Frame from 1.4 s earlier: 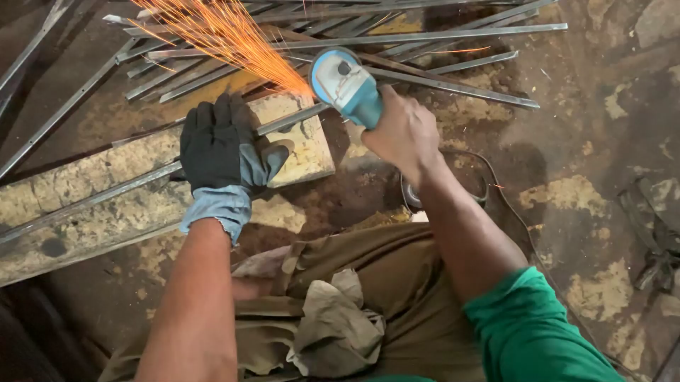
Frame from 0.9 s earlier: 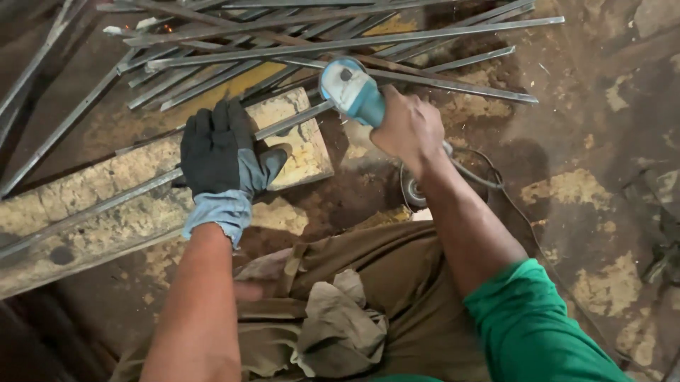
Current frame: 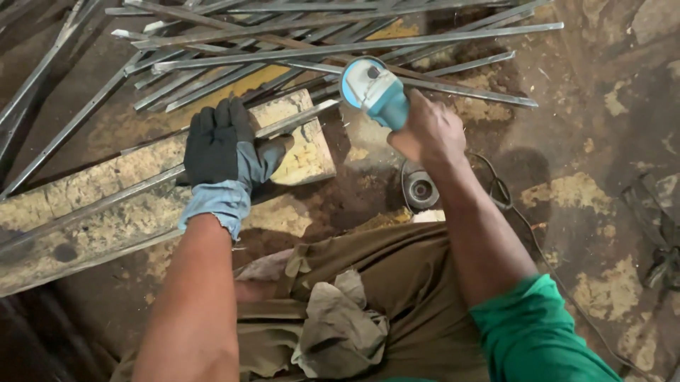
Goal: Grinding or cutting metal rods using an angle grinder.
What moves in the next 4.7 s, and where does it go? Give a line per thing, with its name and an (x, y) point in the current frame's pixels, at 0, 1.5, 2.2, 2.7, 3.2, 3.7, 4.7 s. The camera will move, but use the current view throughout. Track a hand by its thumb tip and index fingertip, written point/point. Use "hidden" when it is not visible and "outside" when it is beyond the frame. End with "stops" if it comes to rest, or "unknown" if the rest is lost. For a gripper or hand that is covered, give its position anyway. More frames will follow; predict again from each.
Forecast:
teal angle grinder: (393, 110) (398, 131) (408, 110) (431, 91) (446, 107) (433, 103) (433, 96)
long square metal rod: (147, 184) (156, 180) (164, 176) (111, 206) (142, 209) (149, 183) (147, 136)
left hand: (280, 147)/(231, 101) (215, 124)/(213, 112) (270, 145)/(220, 106) (244, 131)/(185, 105) (114, 241)/(73, 240) (131, 189)/(101, 178) (156, 150)/(145, 143)
right hand: (404, 137)/(412, 109) (392, 149)/(393, 138) (398, 123)/(404, 114) (418, 89)/(409, 86) (442, 102)/(426, 85) (427, 100)/(414, 80) (426, 92)/(410, 78)

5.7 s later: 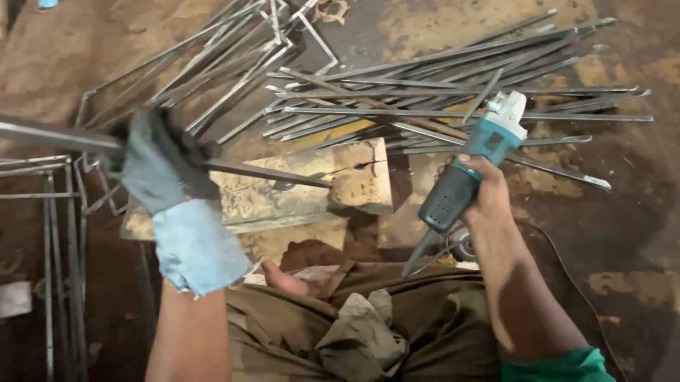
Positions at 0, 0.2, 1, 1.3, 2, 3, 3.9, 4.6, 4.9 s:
teal angle grinder: (475, 161) (481, 157) (481, 147) (475, 148) (478, 147) (482, 150) (479, 151) (478, 182) (461, 187)
long square metal rod: (133, 147) (121, 157) (161, 196) (175, 194) (199, 178) (240, 177) (245, 181) (249, 176) (252, 176)
left hand: (147, 104)/(175, 120) (117, 112)/(154, 133) (170, 181)/(183, 196) (184, 181)/(186, 204) (277, 164)/(253, 155) (354, 196)/(326, 146) (356, 204)/(322, 161) (326, 163)/(315, 142) (324, 163)/(315, 142)
right hand: (464, 160)/(455, 158) (470, 156)/(461, 152) (466, 155)/(468, 147) (458, 156)/(459, 148) (459, 158)/(464, 146) (464, 160)/(469, 153) (459, 161)/(465, 153) (473, 205)/(483, 178) (452, 206)/(462, 182)

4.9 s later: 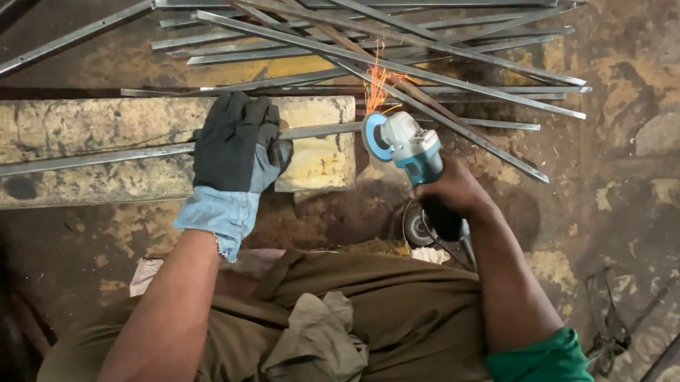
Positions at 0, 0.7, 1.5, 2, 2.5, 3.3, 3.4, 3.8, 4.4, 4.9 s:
teal angle grinder: (424, 170) (423, 166) (423, 161) (423, 163) (423, 162) (423, 152) (422, 150) (419, 147) (427, 144) (406, 155)
long square metal rod: (143, 153) (134, 153) (133, 151) (126, 152) (128, 151) (134, 151) (130, 151) (131, 149) (133, 153) (134, 146)
left hand: (277, 135)/(268, 103) (277, 133)/(264, 101) (264, 129)/(261, 100) (259, 126)/(258, 98) (260, 123)/(268, 104) (257, 124)/(257, 94) (258, 125)/(256, 93) (265, 127)/(259, 90) (268, 133)/(262, 111) (267, 139)/(261, 104)
right hand: (417, 193)/(420, 161) (417, 193)/(419, 161) (417, 188)/(417, 165) (418, 187)/(416, 164) (418, 187)/(417, 164) (414, 177)/(416, 155) (414, 175)/(419, 158) (408, 170)/(414, 149) (416, 169)/(435, 143) (407, 184)/(423, 145)

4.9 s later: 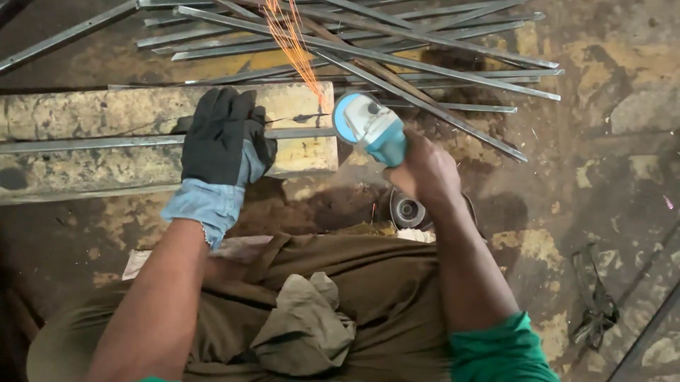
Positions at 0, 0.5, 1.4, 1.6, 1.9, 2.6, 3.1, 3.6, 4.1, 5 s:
teal angle grinder: (389, 145) (379, 142) (373, 143) (375, 142) (372, 137) (400, 140) (378, 147) (380, 141) (374, 146) (405, 145)
long square metal rod: (125, 142) (118, 148) (111, 147) (111, 149) (114, 145) (110, 159) (111, 157) (115, 152) (112, 151) (121, 143)
left hand: (253, 134)/(245, 100) (246, 136)/(244, 101) (251, 134)/(242, 96) (249, 136)/(241, 100) (250, 136)/(239, 99) (276, 166)/(255, 110) (284, 177)/(261, 109) (270, 164)/(259, 117) (257, 147)/(254, 109) (242, 115)/(231, 84)
right hand: (392, 173)/(405, 135) (379, 169)/(395, 128) (378, 166)/(393, 133) (373, 167)/(393, 127) (372, 163)/(391, 126) (398, 172)/(421, 127) (384, 176)/(396, 136) (381, 171)/(401, 129) (377, 177)/(394, 139) (406, 174)/(421, 141)

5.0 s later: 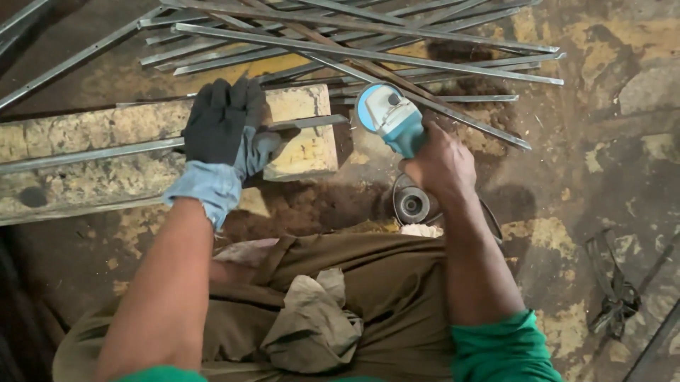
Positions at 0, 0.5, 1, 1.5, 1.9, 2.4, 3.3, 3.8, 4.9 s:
teal angle grinder: (406, 136) (388, 141) (388, 140) (388, 142) (393, 149) (394, 151) (384, 144) (385, 145) (364, 126)
long square metal rod: (130, 150) (120, 150) (119, 149) (115, 148) (115, 149) (114, 148) (110, 149) (108, 151) (102, 159)
left hand: (243, 116)/(230, 86) (237, 108)/(237, 86) (236, 103)/(234, 85) (261, 121)/(239, 80) (240, 110)/(238, 82) (246, 103)/(241, 76) (249, 110)/(235, 79) (234, 104)/(232, 85) (270, 140)/(249, 87)
right hand: (408, 165)/(423, 131) (392, 171)/(406, 134) (391, 166)/(411, 152) (390, 168)/(410, 149) (391, 172)/(410, 154) (377, 175)/(413, 160) (384, 171)/(406, 150) (388, 172)/(400, 145) (369, 156)/(385, 126)

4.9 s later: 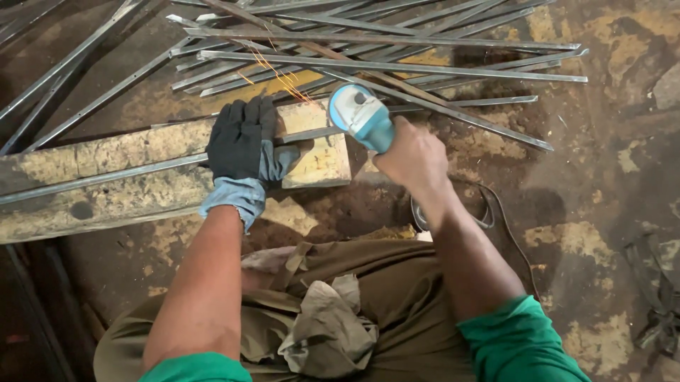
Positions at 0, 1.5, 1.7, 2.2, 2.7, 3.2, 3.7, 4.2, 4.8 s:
teal angle grinder: (377, 132) (371, 118) (372, 113) (362, 122) (384, 126) (424, 129) (405, 134) (406, 147) (442, 146)
long square metal rod: (147, 169) (163, 145) (164, 146) (160, 150) (173, 154) (172, 154) (175, 154) (172, 150) (183, 156)
left hand: (289, 148)/(268, 101) (266, 100)/(252, 81) (261, 96)/(245, 82) (264, 103)/(252, 90) (288, 130)/(275, 88) (274, 109)/(265, 92) (293, 119)/(268, 88) (273, 102)/(261, 89) (260, 98)/(256, 96)
right hand: (382, 160)/(397, 131) (383, 145)/(392, 114) (379, 140)/(393, 111) (370, 146)/(379, 111) (392, 150)/(402, 120) (426, 160)/(442, 130) (408, 161)/(421, 123) (398, 173)/(424, 148) (440, 157)/(438, 158)

